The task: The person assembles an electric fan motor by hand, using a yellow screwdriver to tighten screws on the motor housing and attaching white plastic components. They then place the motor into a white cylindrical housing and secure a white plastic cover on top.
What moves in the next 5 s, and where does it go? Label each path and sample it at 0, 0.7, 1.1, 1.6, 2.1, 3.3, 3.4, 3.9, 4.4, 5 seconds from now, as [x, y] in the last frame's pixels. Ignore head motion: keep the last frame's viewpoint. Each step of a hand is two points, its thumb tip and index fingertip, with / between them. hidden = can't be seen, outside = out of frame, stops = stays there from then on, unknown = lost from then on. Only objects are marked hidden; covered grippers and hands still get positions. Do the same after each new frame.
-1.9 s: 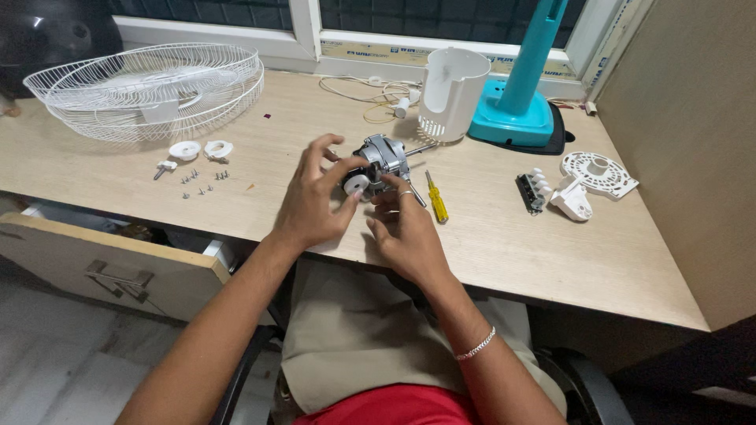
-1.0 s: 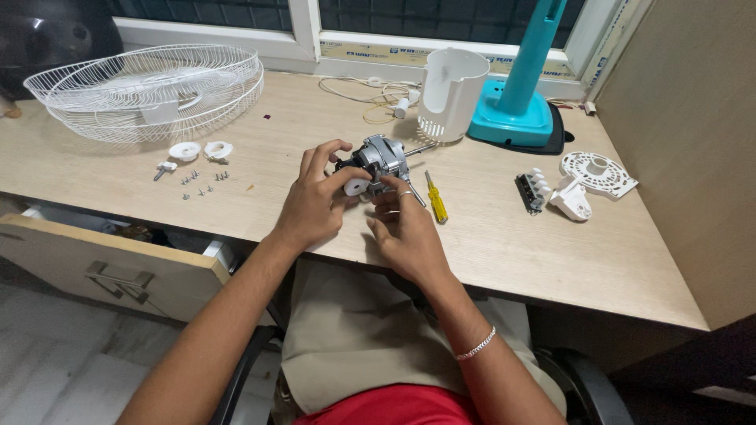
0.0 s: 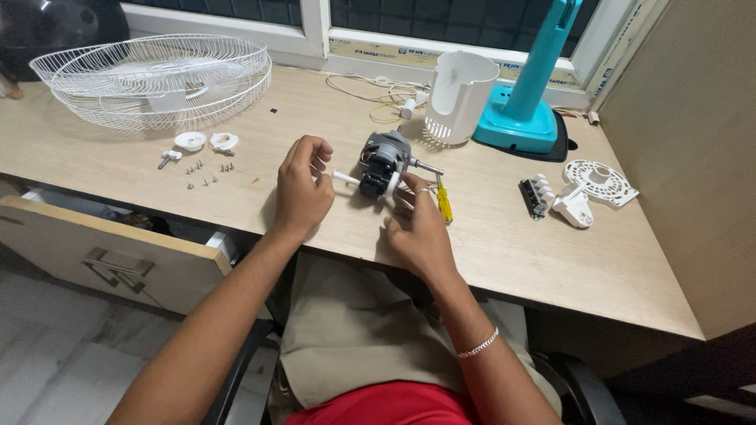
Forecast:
left hand: [318, 174]/[326, 156] [326, 173]/[336, 164] [333, 167]/[332, 162] [343, 168]/[339, 167] [338, 180]/[336, 162] [336, 165]/[330, 159] [332, 168]/[326, 162] [185, 170]/[186, 163] [184, 183]/[176, 182] [367, 182]/[367, 181]
right hand: [389, 219]/[405, 175] [392, 217]/[405, 175] [392, 219]/[403, 175] [390, 218]/[400, 177] [389, 218]/[394, 184] [395, 205]/[408, 178] [394, 203]/[401, 185] [305, 228]/[295, 218] [281, 216]/[278, 210] [384, 195]/[386, 183]

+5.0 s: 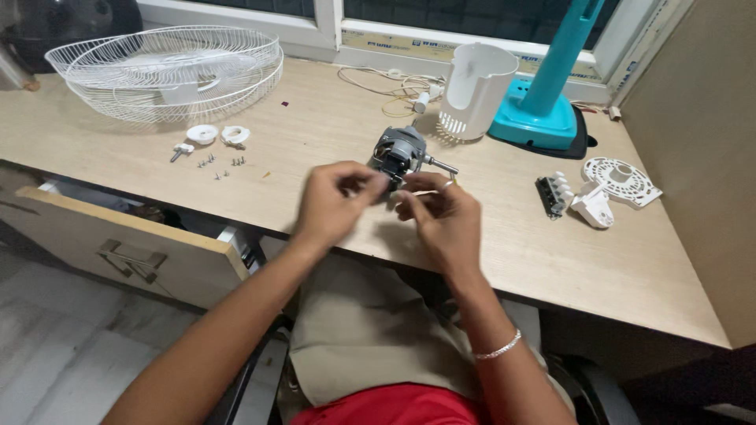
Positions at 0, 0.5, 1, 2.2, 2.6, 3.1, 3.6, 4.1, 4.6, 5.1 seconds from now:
small metal screw: hidden [421, 190] hidden hidden hidden [407, 181] [397, 184] hidden hidden hidden
left hand: [386, 180]/[385, 179] [416, 184]/[407, 194] [407, 189]/[406, 176] [385, 192]/[384, 166] stops
right hand: [403, 194]/[404, 182] [419, 199]/[419, 190] [433, 197]/[433, 194] [412, 192]/[414, 187] [405, 192]/[409, 187] [411, 185]/[413, 182] [397, 187]/[398, 184] [396, 184]/[397, 181] [395, 180]/[393, 180] [397, 182]/[412, 172]

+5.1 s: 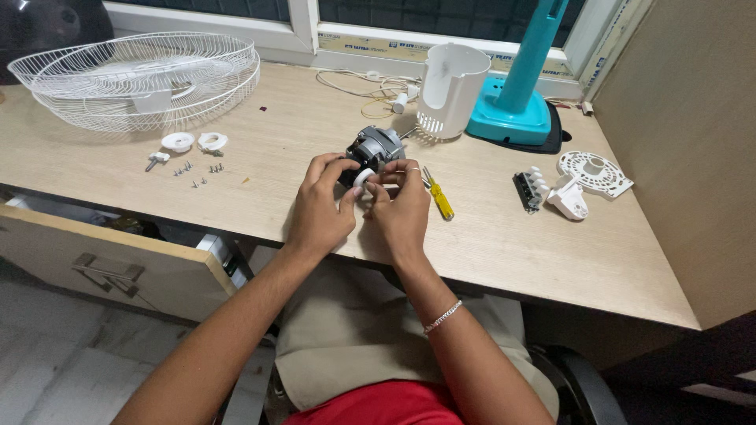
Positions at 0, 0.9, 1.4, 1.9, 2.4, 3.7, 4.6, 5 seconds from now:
left hand: [356, 192]/[353, 166] [357, 191]/[355, 166] [358, 190]/[355, 166] [358, 191]/[355, 166] [358, 191]/[355, 167] [357, 191]/[353, 167] [359, 193]/[354, 165] [366, 197]/[369, 164]

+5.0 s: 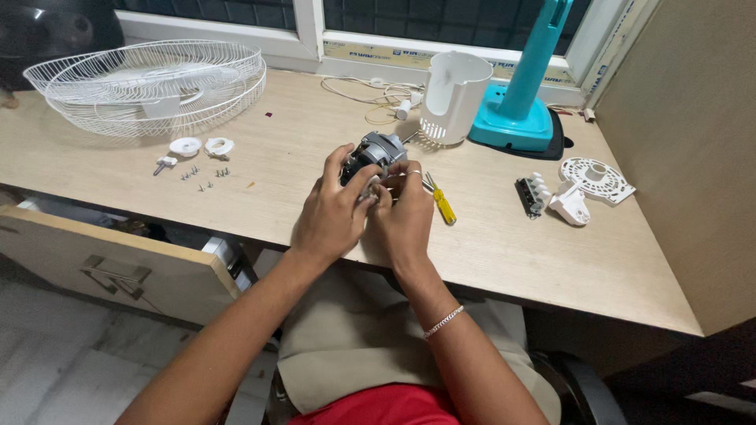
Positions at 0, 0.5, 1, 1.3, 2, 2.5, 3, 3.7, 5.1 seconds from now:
yellow screwdriver: [441, 201] [441, 201] [436, 193] [442, 201] [409, 210] [407, 210] [406, 210] [405, 210] [397, 199]
right hand: [379, 184]/[392, 170] [382, 187]/[396, 173] [412, 195]/[424, 183] [443, 208]/[455, 201] [418, 220]/[423, 214] [417, 220]/[421, 214] [407, 221]/[418, 208] [404, 220]/[414, 206] [403, 202]/[410, 203]

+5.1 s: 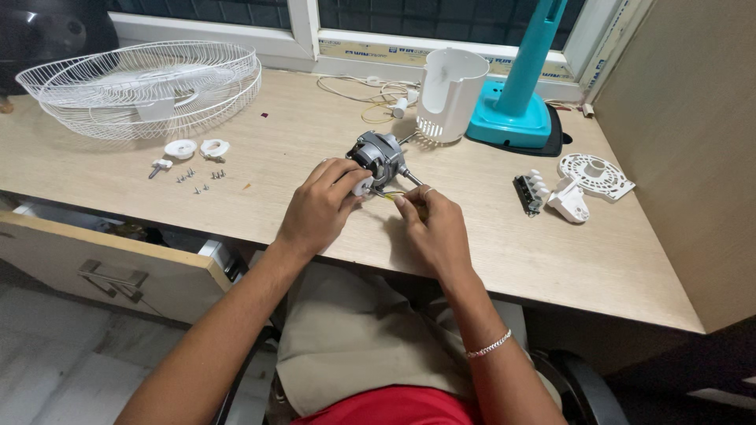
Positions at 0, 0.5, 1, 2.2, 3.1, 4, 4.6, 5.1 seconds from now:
grey metal fan motor: [376, 158] [376, 158] [376, 158] [375, 159] [372, 162] [378, 183] stops
yellow screwdriver: [393, 198] [400, 203] [403, 203] [400, 206] [395, 208] [401, 222] [402, 228] [406, 234]
left hand: [363, 201]/[368, 173] [364, 202]/[369, 174] [364, 202]/[369, 174] [364, 203]/[366, 173] [348, 198]/[352, 165] [352, 212]/[351, 177] [352, 211]/[348, 177] [354, 215]/[351, 182]
right hand: [399, 202]/[407, 203] [396, 205]/[406, 205] [391, 208]/[407, 200] [386, 212]/[405, 195] [382, 210]/[395, 203] [401, 234]/[408, 211] [404, 238]/[406, 224] [399, 241]/[414, 221]

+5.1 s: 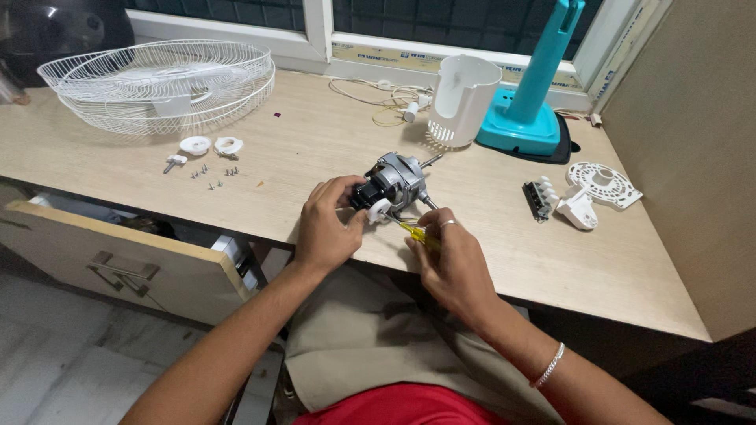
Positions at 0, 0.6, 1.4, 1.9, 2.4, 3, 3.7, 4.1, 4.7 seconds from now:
right hand: [409, 240]/[424, 221] [417, 228]/[418, 223] [412, 239]/[425, 218] [415, 229]/[416, 227] [416, 230]/[422, 230] [413, 235]/[422, 227] [414, 230]/[419, 230] [421, 219]/[420, 227] [411, 234]/[419, 226]

